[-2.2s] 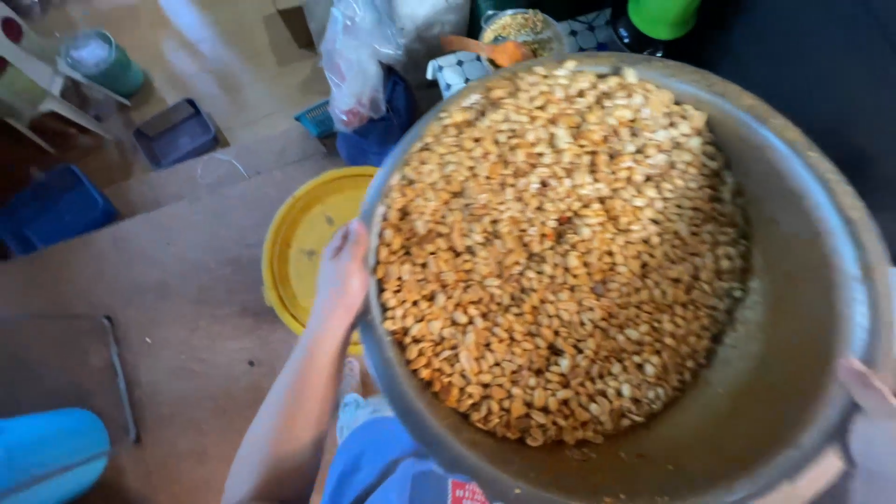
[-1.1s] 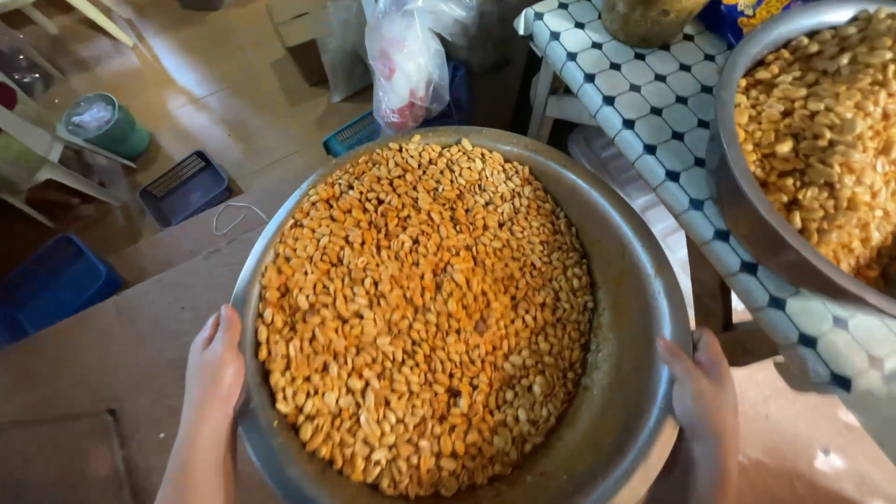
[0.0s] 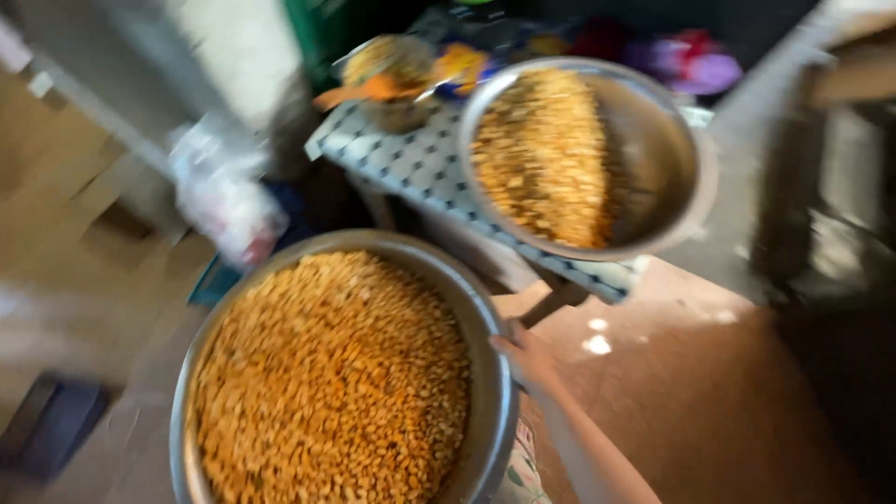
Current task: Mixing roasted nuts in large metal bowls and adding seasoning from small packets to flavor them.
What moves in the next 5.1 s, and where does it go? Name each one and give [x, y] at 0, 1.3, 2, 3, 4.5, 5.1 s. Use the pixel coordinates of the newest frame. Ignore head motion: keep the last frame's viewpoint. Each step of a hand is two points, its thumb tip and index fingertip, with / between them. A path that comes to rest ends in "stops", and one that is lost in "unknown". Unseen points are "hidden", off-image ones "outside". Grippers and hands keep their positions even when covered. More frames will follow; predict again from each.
smaller metal bowl of nuts: [585, 158] [585, 158] [598, 125] [586, 152] [562, 196] [562, 196]
left hand: [197, 426]/[200, 430] [451, 293]/[400, 282] [477, 189]/[454, 207] [477, 179]/[492, 200] [538, 245]/[518, 260] [550, 243]/[544, 257]
right hand: [481, 334]/[501, 321] [680, 394]/[690, 408] [686, 142]/[685, 160] [683, 128]/[685, 148] [541, 63]/[535, 72] [551, 39]/[549, 39]

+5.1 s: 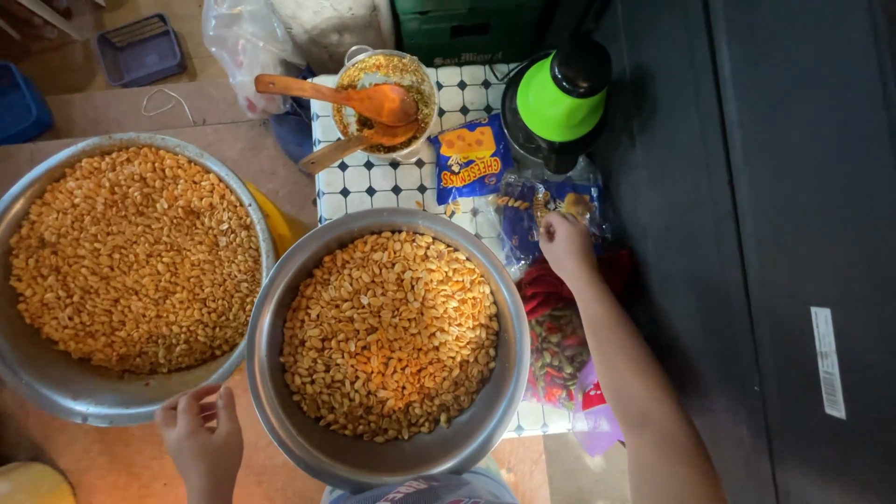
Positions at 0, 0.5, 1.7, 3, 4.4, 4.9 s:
smaller metal bowl of nuts: [388, 349] [388, 349] [388, 349] [374, 383] stops
left hand: [222, 391]/[217, 391] [220, 386]/[207, 387] [232, 384]/[226, 386] [259, 470]/[252, 468] stops
right hand: [544, 236]/[542, 234] [526, 212]/[506, 205] [532, 217]/[526, 211] [454, 218]/[428, 206] [461, 249]/[423, 241] [457, 246]/[441, 243]

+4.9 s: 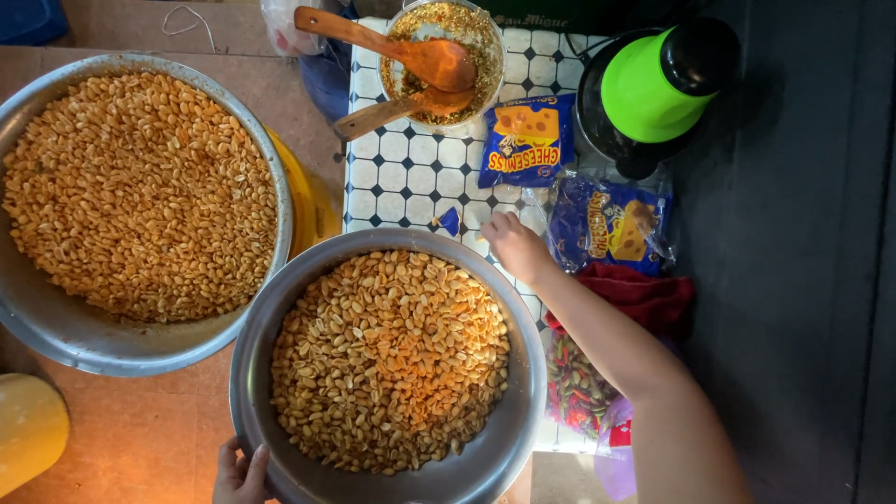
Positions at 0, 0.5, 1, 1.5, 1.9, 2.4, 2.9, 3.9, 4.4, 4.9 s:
smaller metal bowl of nuts: [388, 374] [392, 374] [391, 372] [394, 375] [394, 377] [390, 379] [388, 377] [443, 324] [432, 348] [432, 348]
dark red cloth: [633, 297] [633, 297] [633, 297] [633, 297] [633, 297] [633, 297] [633, 297] [625, 295] [656, 316] [682, 347]
left hand: [262, 443]/[255, 440] [265, 444]/[257, 439] [269, 440]/[260, 436] [268, 442]/[261, 441] [267, 445]/[260, 441] [266, 446]/[255, 438] [266, 443]/[257, 446] [316, 369]/[278, 352] [440, 326]/[439, 307] [639, 403]/[654, 367]
right hand: [501, 238]/[486, 233] [505, 240]/[500, 236] [514, 240]/[507, 219] [473, 229]/[481, 232] [489, 248]/[487, 247] [468, 328]/[459, 324] [495, 257]/[489, 255] [634, 314]/[627, 285] [727, 325]/[726, 331] [809, 385]/[800, 375]

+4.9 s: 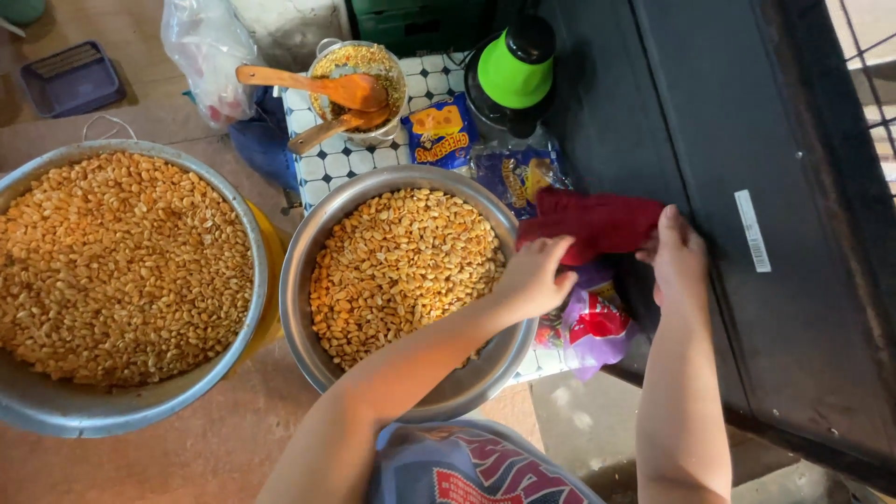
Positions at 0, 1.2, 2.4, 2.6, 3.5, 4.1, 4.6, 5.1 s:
large metal bowl of nuts: [112, 287] [112, 287] [112, 287] [112, 287] [123, 278] [162, 279] [128, 271] [117, 260]
dark red cloth: [591, 225] [570, 224] stops
left hand: [576, 276]/[577, 246] [257, 394]/[246, 400] outside outside outside outside/[8, 165] [21, 132]/[42, 165] outside
right hand: [668, 210]/[668, 215] [535, 294]/[554, 292] [157, 481]/[180, 464] [198, 438]/[206, 450] [256, 272]/[284, 276] [255, 301]/[271, 320] [227, 357]/[237, 366] [241, 348]/[238, 344]

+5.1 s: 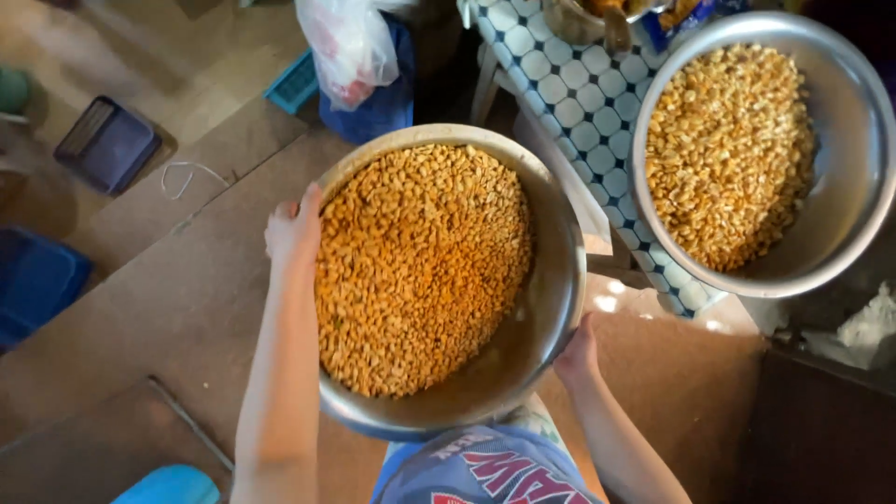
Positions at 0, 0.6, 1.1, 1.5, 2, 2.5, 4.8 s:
large metal bowl of nuts: [437, 281] [441, 301] [441, 290] stops
opened blue cheese powder packet: [679, 14] [679, 14] [679, 14] [679, 14] [679, 14] [679, 14] outside
left hand: [320, 197]/[298, 220] [328, 227]/[302, 242] [325, 198]/[301, 219] [330, 180]/[301, 205] [324, 214]/[271, 199] [391, 306]/[323, 290] [528, 384]/[515, 384]
right hand: [590, 312]/[554, 314] [589, 316]/[549, 319] [593, 312]/[562, 322] [610, 313]/[569, 318] [603, 327]/[585, 333] [585, 307]/[610, 287] outside

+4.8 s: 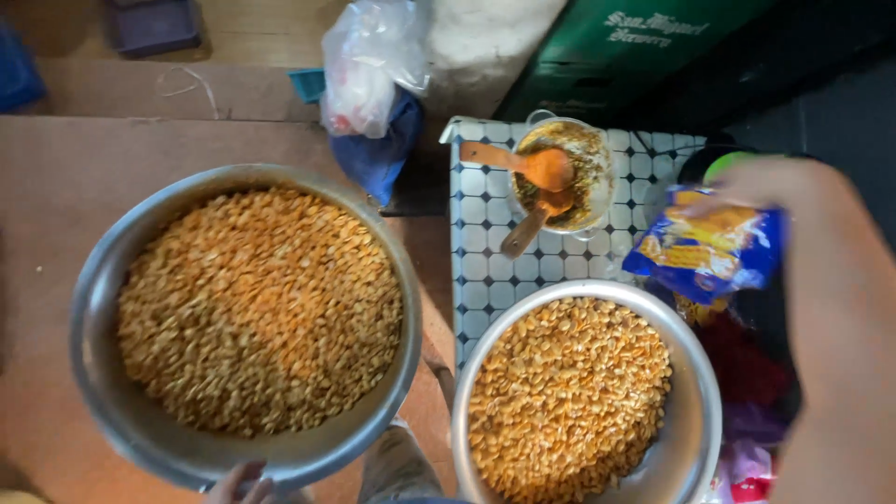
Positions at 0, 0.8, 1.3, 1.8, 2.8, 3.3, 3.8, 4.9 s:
opened blue cheese powder packet: [707, 244] [620, 467] [669, 480] [701, 434] outside [750, 492] [686, 414] outside
left hand: [277, 467]/[270, 457] [612, 400]/[592, 382] [636, 411]/[628, 382] [313, 397]/[312, 385] [316, 407]/[316, 395] [308, 416]/[308, 403] [287, 426]/[290, 417] [306, 433]/[306, 418]
right hand: [684, 214]/[706, 218] [659, 459]/[654, 441] [671, 472]/[697, 469] [699, 420]/[749, 430] outside [753, 476]/[790, 491] [691, 400]/[714, 403] outside

